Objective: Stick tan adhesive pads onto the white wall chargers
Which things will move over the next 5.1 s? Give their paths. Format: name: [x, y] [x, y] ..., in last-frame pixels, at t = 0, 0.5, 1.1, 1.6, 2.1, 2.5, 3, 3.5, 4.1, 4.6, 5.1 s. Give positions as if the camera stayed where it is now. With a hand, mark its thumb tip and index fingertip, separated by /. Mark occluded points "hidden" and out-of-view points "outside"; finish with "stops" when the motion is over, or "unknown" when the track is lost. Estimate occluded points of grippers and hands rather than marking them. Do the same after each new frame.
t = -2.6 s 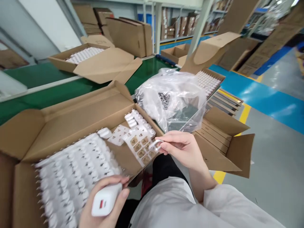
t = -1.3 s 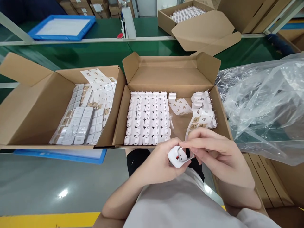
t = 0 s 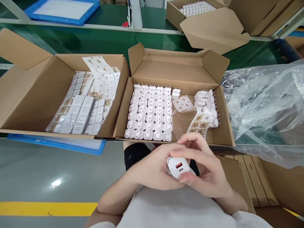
white wall charger: [179, 167] [173, 161] [173, 127] [191, 121] [185, 124] [187, 126] [189, 132] [192, 139] [183, 124] [181, 129] [174, 128]
tan adhesive pad: hidden hidden hidden hidden hidden hidden hidden [206, 125] [203, 130] [211, 131] [204, 133]
sheet of tan adhesive pads: [201, 122] [201, 122] [201, 123] [200, 125] [199, 122] [201, 123] [203, 123] [206, 118] [201, 116] [199, 122] [199, 122]
left hand: [191, 187]/[183, 171] [172, 151]/[182, 159] [192, 130]/[181, 131] [210, 113]/[203, 113] [200, 116]/[198, 116] [203, 117]/[201, 116] [208, 133]/[200, 118] [204, 142]/[207, 120] [200, 123]/[192, 114] [198, 136]/[181, 126] [187, 124]/[174, 124]
right hand: [182, 181]/[170, 156] [182, 177]/[177, 154] [213, 119]/[214, 110] [206, 117]/[204, 111] [206, 120]/[202, 114] [211, 121]/[205, 116] [209, 121]/[207, 122] [210, 125]/[208, 123] [206, 133]/[205, 135] [218, 132]/[219, 135] [210, 132]/[212, 132]

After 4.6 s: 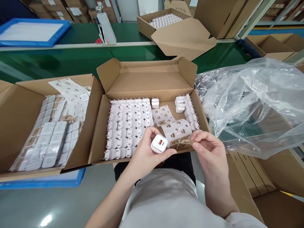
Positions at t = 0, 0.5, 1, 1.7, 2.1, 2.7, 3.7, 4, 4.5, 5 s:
white wall charger: [159, 144] [149, 145] [148, 151] [159, 160] [152, 151] [152, 151] [152, 151] [154, 151] [144, 147] [143, 150]
tan adhesive pad: [187, 142] [179, 146] [179, 149] [182, 153] [180, 149] [169, 159] [158, 154] [160, 155] [164, 148] [147, 155]
left hand: [175, 149]/[159, 140] [159, 141]/[151, 139] [159, 158]/[154, 147] [172, 170]/[166, 151] [165, 158]/[160, 144] [141, 143]/[160, 140] [136, 149]/[162, 137] [136, 149]/[162, 137] [135, 148]/[150, 135] [125, 160]/[144, 140]
right hand: [191, 143]/[195, 144] [183, 145]/[187, 143] [178, 153]/[183, 153] [185, 155]/[190, 156] [183, 154]/[188, 153] [173, 158]/[176, 159] [163, 152]/[164, 161] [164, 151]/[166, 162] [170, 151]/[172, 150] [151, 154]/[156, 152]

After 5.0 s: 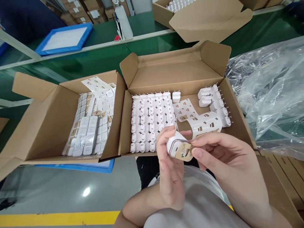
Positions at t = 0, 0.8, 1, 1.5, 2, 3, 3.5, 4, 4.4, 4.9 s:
white wall charger: [176, 145] [184, 159] [180, 159] [187, 165] stops
tan adhesive pad: [184, 151] [218, 150] [214, 157] [189, 170] [189, 167] stops
left hand: [159, 155]/[174, 134] [200, 165]/[189, 151] [196, 164]/[191, 154] [163, 160]/[201, 162] [168, 167]/[199, 163] [172, 161]/[201, 165] [174, 156]/[201, 165] [171, 155]/[200, 166] [173, 155]/[200, 166] [168, 162]/[201, 167]
right hand: [189, 151]/[195, 149] [222, 144]/[228, 143] [217, 150]/[222, 138] [192, 163]/[203, 135] [191, 168]/[205, 134] [194, 162]/[206, 137] [193, 164]/[203, 136] [190, 167]/[203, 136] [190, 167]/[202, 136] [191, 165]/[201, 138]

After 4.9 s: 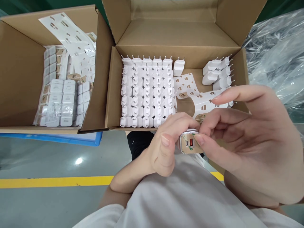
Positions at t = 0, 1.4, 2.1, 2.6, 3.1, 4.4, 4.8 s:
white wall charger: [190, 141] [190, 142] [188, 148] [189, 148] [189, 149] [191, 151] [190, 152]
tan adhesive pad: [191, 142] [191, 145] [189, 152] [189, 151] [189, 152] stops
left hand: [170, 133]/[200, 144] [195, 141]/[200, 144] [193, 147]/[199, 151] [195, 142]/[200, 149] [195, 140]/[200, 152] [183, 131]/[188, 155] [184, 132]/[188, 157]
right hand: [193, 141]/[216, 108] [199, 142]/[219, 124] [243, 130]/[229, 131] [198, 154]/[204, 160] [194, 150]/[209, 173] [191, 156]/[193, 159] [192, 158]/[196, 161]

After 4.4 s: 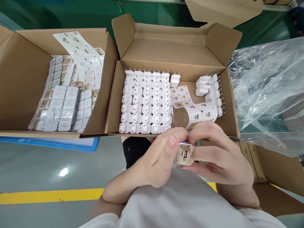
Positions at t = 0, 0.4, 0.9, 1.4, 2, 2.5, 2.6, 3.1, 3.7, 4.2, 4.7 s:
white wall charger: [185, 153] [184, 154] [183, 155] [184, 158] [181, 151] [180, 153] [179, 151] [175, 148] [190, 145] [189, 147] [189, 149]
tan adhesive pad: [185, 155] [184, 156] [183, 156] [184, 159] [182, 152] [180, 154] [179, 151] [175, 146] [186, 144] stops
left hand: [178, 134]/[183, 158] [178, 135]/[183, 159] [177, 131]/[188, 161] [181, 135]/[187, 165] [195, 143]/[190, 153] [205, 179]/[192, 152] [203, 164]/[191, 151] [201, 156]/[183, 133] [188, 166]/[190, 166] [180, 156]/[188, 163] [190, 166]/[186, 163]
right hand: [185, 158]/[187, 161] [186, 160]/[189, 163] [185, 163]/[189, 165] [183, 160]/[188, 167] [183, 160]/[188, 143] [187, 164]/[193, 148] [182, 163]/[193, 145] [176, 166]/[192, 120] [182, 150]/[190, 138] [178, 154]/[188, 141] [178, 162]/[193, 156]

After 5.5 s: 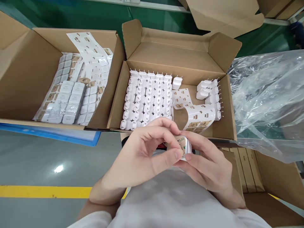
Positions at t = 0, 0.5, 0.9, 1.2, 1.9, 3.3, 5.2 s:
tan adhesive pad: [181, 146] [182, 146] [183, 147] [183, 148] [184, 149] [180, 149] [161, 131]
left hand: [188, 154]/[181, 162] [189, 155]/[180, 164] [191, 158]/[178, 165] [189, 158]/[183, 167] [185, 154]/[183, 165] [179, 140]/[173, 158] [161, 127]/[158, 130]
right hand: [178, 153]/[182, 167] [182, 153]/[177, 138] [182, 155]/[177, 164] [185, 155]/[177, 140] [185, 155]/[187, 173] [184, 154]/[178, 161] unknown

